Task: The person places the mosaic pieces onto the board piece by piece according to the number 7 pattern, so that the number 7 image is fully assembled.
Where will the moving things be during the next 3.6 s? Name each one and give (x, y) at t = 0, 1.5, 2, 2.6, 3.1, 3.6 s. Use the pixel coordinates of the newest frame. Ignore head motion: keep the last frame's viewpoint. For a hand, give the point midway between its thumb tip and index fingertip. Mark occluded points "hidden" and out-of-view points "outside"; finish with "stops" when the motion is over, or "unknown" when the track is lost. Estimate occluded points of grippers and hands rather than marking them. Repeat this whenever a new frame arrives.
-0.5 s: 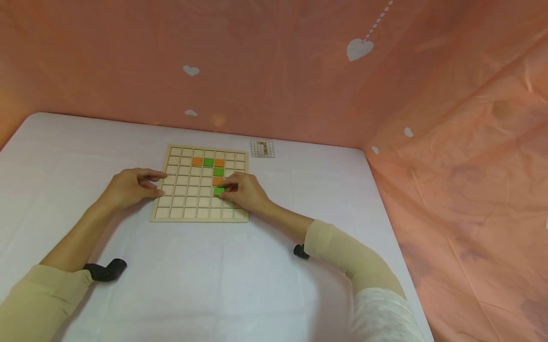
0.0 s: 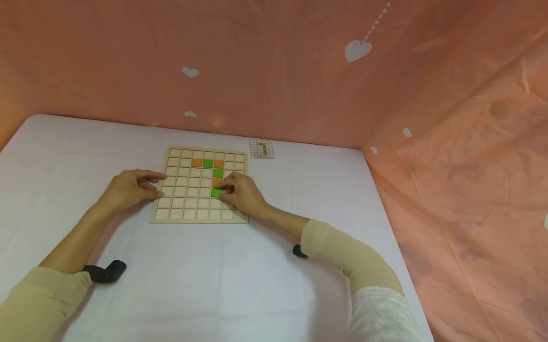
orange square mosaic tile: hidden (254, 195) (254, 194) (254, 191) (245, 188) (224, 196)
right hand: (212, 193) (253, 192) (249, 196) (251, 193) (242, 189) (219, 197)

